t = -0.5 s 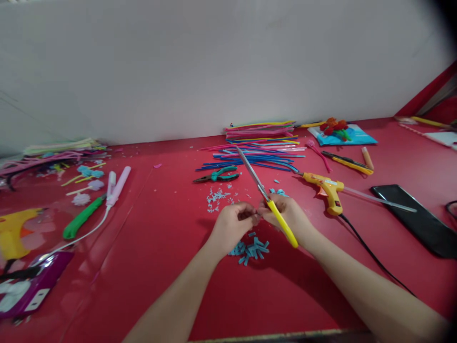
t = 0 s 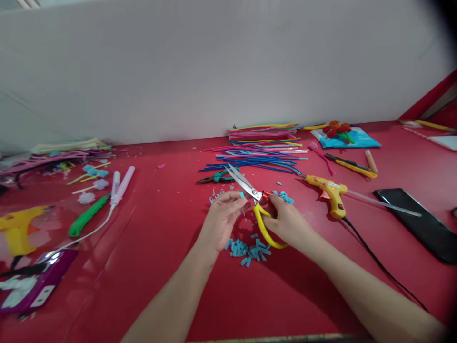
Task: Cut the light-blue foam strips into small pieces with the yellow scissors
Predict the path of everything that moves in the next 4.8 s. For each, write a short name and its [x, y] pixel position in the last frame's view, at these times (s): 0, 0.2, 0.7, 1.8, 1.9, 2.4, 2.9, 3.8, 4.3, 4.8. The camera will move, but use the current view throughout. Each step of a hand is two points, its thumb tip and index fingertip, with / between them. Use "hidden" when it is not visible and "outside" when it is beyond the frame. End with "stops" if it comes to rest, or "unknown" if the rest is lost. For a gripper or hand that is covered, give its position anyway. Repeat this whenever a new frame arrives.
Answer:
scissors with yellow and red handles: [257, 199] [253, 199] [224, 191] [225, 191] [225, 192] [222, 191] [221, 191] [220, 190] [220, 190] [224, 190]
black smartphone: [418, 224] [418, 224] [418, 224] outside outside outside [393, 190] [403, 193] [431, 199] [426, 198]
small light-blue foam piece: [241, 195] [262, 208] [227, 192] [226, 194] [226, 195] [223, 194] [221, 193] [221, 192] [220, 192] [224, 193]
left hand: [221, 201]/[219, 199] [234, 210]/[233, 209] [208, 191]/[204, 190] stops
right hand: [239, 212]/[242, 207] [235, 215]/[241, 207] [277, 200]/[268, 192] [398, 218]/[415, 211] [414, 218]/[406, 217] [434, 206]/[413, 187] [375, 209]/[345, 174] [370, 201]/[345, 176] [396, 177]/[362, 182] unknown

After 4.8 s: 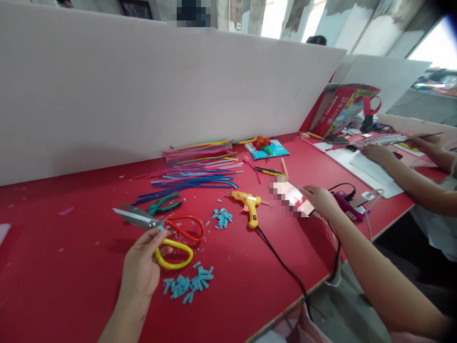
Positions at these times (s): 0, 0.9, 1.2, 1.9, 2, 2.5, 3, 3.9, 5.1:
scissors with yellow and red handles: [160, 225] [172, 219] [193, 214] [184, 219] [180, 219] [178, 225] [169, 221] [162, 222] [161, 222]
small light-blue foam piece: [161, 228] [167, 231] [187, 234] [186, 236] [185, 237] [185, 238] [172, 231] [164, 231] [163, 230]
left hand: [142, 233]/[137, 229] [145, 236]/[143, 231] [159, 243]/[160, 241] [161, 246]/[163, 237] [161, 249]/[165, 239] [160, 242]/[161, 238] [151, 235]/[148, 233] [145, 233]/[142, 231] [145, 233]/[142, 230]

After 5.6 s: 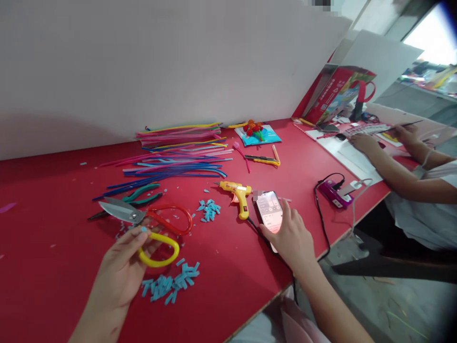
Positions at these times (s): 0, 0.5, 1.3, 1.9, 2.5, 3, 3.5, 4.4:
scissors with yellow and red handles: [139, 219] [132, 218] stops
black smartphone: [271, 218] [273, 224] [273, 224] [273, 224] [273, 224] [273, 224] [272, 223] [281, 215]
small light-blue foam piece: [144, 230] [136, 229] stops
right hand: [240, 222]/[258, 198] [260, 238]/[255, 219] [275, 233]/[258, 225] [267, 243]/[252, 239] [267, 243]/[251, 238] [264, 243]/[248, 236] [249, 248]/[262, 215] [258, 235]/[273, 209]

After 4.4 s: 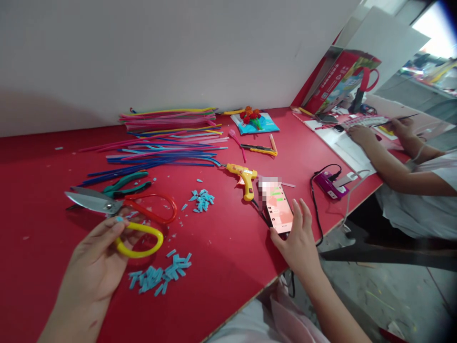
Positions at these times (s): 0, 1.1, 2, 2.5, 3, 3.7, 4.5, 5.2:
right hand: [253, 226]/[270, 200] [250, 225]/[268, 197] [250, 225]/[268, 197] [250, 225]/[267, 197] [249, 225]/[266, 197] [257, 204]/[251, 199] [272, 203]/[262, 195] [256, 231]/[260, 192]

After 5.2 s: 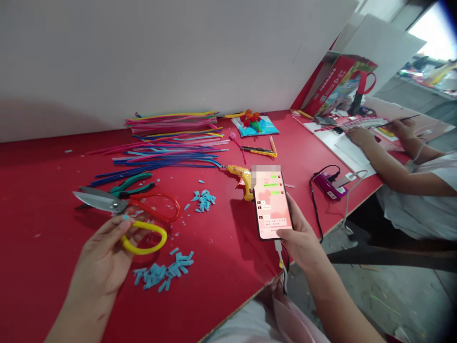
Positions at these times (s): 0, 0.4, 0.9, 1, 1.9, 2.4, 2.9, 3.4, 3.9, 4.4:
black smartphone: [271, 202] [270, 203] [271, 203] [271, 203] [277, 206] [277, 212] [288, 207] [284, 209] [282, 206] [292, 195]
right hand: [255, 229]/[259, 192] [253, 230]/[259, 193] [257, 232]/[258, 193] [260, 232]/[258, 193] [272, 200]/[257, 198] [258, 203]/[252, 199] [265, 193]/[260, 194] [250, 200]/[262, 194] [252, 211]/[265, 185] [266, 200]/[279, 179]

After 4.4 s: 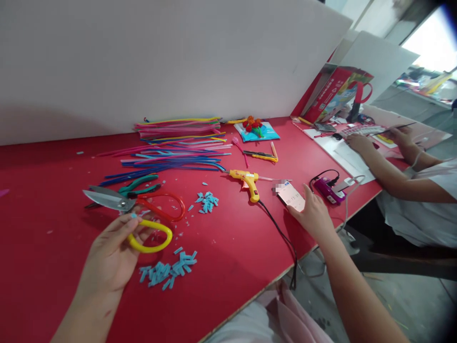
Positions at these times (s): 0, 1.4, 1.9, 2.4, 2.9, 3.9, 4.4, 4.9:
scissors with yellow and red handles: [128, 206] [177, 201] [181, 197] [168, 203] [176, 214] [176, 222] stops
black smartphone: [291, 198] [239, 205] stops
small light-blue foam piece: [134, 215] [164, 224] [157, 221] [149, 218] [142, 215] [123, 215] stops
left hand: [115, 219]/[109, 217] [138, 233]/[139, 231] [136, 231]/[138, 230] [142, 238]/[145, 233] [112, 229]/[109, 226] [103, 230]/[101, 227] stops
right hand: [267, 203]/[279, 183] [145, 226]/[152, 215] [152, 220]/[159, 210] [147, 229]/[153, 219] [156, 236]/[163, 221] [155, 247]/[168, 228] [155, 248]/[169, 229] [158, 247]/[171, 231]

